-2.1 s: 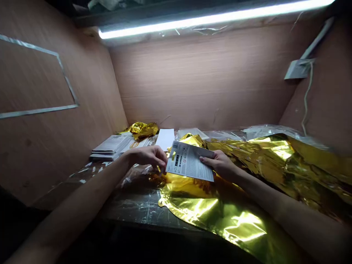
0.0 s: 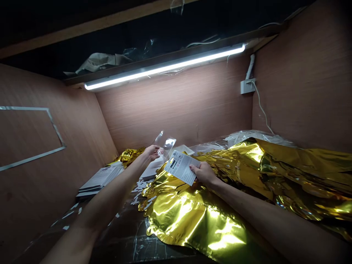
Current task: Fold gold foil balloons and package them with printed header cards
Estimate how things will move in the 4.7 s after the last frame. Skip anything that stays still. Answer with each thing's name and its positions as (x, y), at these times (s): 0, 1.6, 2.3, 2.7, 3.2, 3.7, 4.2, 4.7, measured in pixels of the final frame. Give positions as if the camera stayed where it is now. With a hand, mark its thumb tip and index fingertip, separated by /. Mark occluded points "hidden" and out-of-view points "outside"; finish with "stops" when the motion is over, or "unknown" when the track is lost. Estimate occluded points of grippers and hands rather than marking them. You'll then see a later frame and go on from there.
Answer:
printed header card: (183, 167) (179, 170) (176, 184) (178, 178) (182, 170) (184, 168) stops
clear plastic bag: (165, 144) hidden (150, 149) (152, 158) (166, 162) (165, 162) (166, 162) (168, 164)
right hand: (189, 167)/(191, 173) (187, 169)/(189, 173) (181, 179)/(186, 185) (182, 174)/(190, 182) (187, 167)/(193, 173) (189, 165)/(196, 172) (188, 164)/(195, 171) (184, 170)/(188, 172)

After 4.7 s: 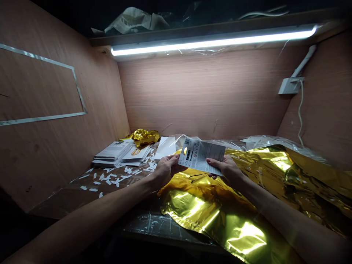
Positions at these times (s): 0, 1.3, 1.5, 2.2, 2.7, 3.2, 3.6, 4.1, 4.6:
printed header card: (202, 156) (183, 153) (183, 153) (184, 153) (186, 162) (184, 159) (184, 160) stops
clear plastic bag: (188, 150) (183, 153) (183, 153) (184, 153) (185, 162) (183, 159) (183, 160) stops
thin white straw: hidden hidden hidden hidden hidden hidden (232, 138) (217, 152) (212, 162)
left hand: (180, 156)/(185, 157) (187, 157)/(186, 155) (188, 157)/(187, 158) (186, 157)/(186, 156) (189, 162)/(188, 161) (185, 159)/(188, 159) (185, 158)/(186, 158) stops
right hand: (205, 160)/(207, 163) (198, 163)/(199, 172) (198, 163)/(200, 172) (197, 163)/(199, 172) (230, 147)/(232, 154) (242, 145)/(241, 143) (237, 145)/(238, 142) (228, 150)/(224, 151) (226, 157)/(222, 161)

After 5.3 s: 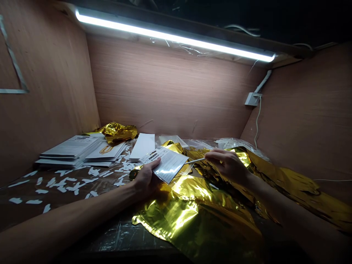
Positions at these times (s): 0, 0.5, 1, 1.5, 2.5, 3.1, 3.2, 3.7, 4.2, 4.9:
printed header card: (166, 164) (167, 163) (169, 166) (169, 166) (166, 151) (163, 153) (163, 152) (164, 155) stops
clear plastic bag: (166, 164) (166, 163) (169, 166) (169, 166) (166, 153) (163, 154) (163, 154) (164, 156) stops
left hand: (162, 159)/(166, 160) (166, 163)/(169, 162) (167, 163)/(170, 163) (168, 160)/(174, 160) (168, 167)/(170, 162) (165, 166)/(167, 161) stops
right hand: (208, 158)/(204, 161) (205, 164)/(202, 167) (203, 169)/(197, 165) (197, 169)/(185, 167) (164, 181)/(162, 181) (169, 174)/(167, 180) (165, 178)/(161, 180) (169, 179)/(164, 184) (164, 179)/(160, 181) (173, 177)/(169, 181)

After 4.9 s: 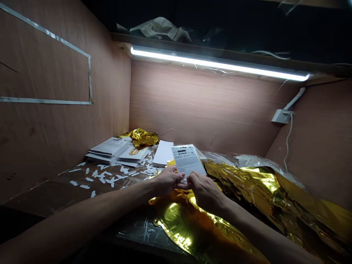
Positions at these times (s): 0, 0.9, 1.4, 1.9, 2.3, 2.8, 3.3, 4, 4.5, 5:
printed header card: (188, 162) (187, 189) (183, 194) (183, 194) (182, 189) (146, 160) (129, 162) (136, 156) (139, 151) (139, 151)
clear plastic bag: (188, 163) (187, 189) (183, 195) (183, 195) (182, 190) (146, 160) (129, 162) (136, 156) (139, 151) (139, 151)
left hand: (186, 175)/(191, 170) (185, 191)/(173, 200) (178, 211)/(179, 214) (162, 205)/(174, 213) (164, 202)/(175, 203) (140, 161)/(137, 146) (115, 164)/(121, 158) (128, 160)/(126, 161) (148, 163)/(146, 161) unknown
right hand: (195, 185)/(190, 188) (204, 200)/(200, 207) (193, 207)/(192, 212) (199, 204)/(199, 207) (198, 196)/(195, 193) (197, 193)/(188, 183) (203, 164)/(200, 157) (197, 185)/(190, 175) (208, 249)/(191, 212) (212, 227)/(189, 219)

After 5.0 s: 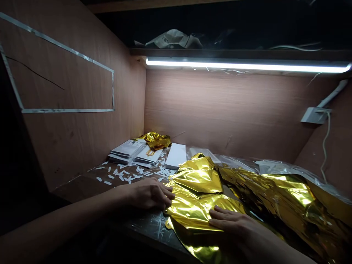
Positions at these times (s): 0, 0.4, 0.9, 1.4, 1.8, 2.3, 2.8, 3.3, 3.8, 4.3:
gold foil balloon: (201, 205) (201, 205) (212, 210) (222, 214) (223, 215) (225, 212) (221, 198) (220, 198) (217, 194) (213, 187)
right hand: (227, 234)/(202, 222) (226, 235)/(204, 220) (227, 204)/(216, 196) (213, 184)/(211, 171) (228, 167)/(227, 169) (238, 174)/(237, 176) (244, 164)/(245, 166) (262, 153)/(240, 158) (264, 208)/(247, 169) (253, 173)/(249, 167)

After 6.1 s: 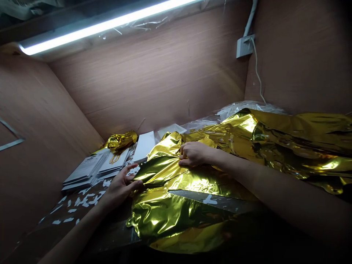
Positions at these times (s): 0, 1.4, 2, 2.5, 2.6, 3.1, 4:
gold foil balloon: (165, 169) (165, 170) (170, 167) (175, 165) (176, 164) (177, 162) (157, 171)
right hand: (180, 164)/(186, 163) (179, 165)/(186, 163) (177, 166)/(185, 163) (192, 151)/(190, 138) (196, 151)/(195, 136) (196, 143)/(196, 135) (177, 187)/(166, 181)

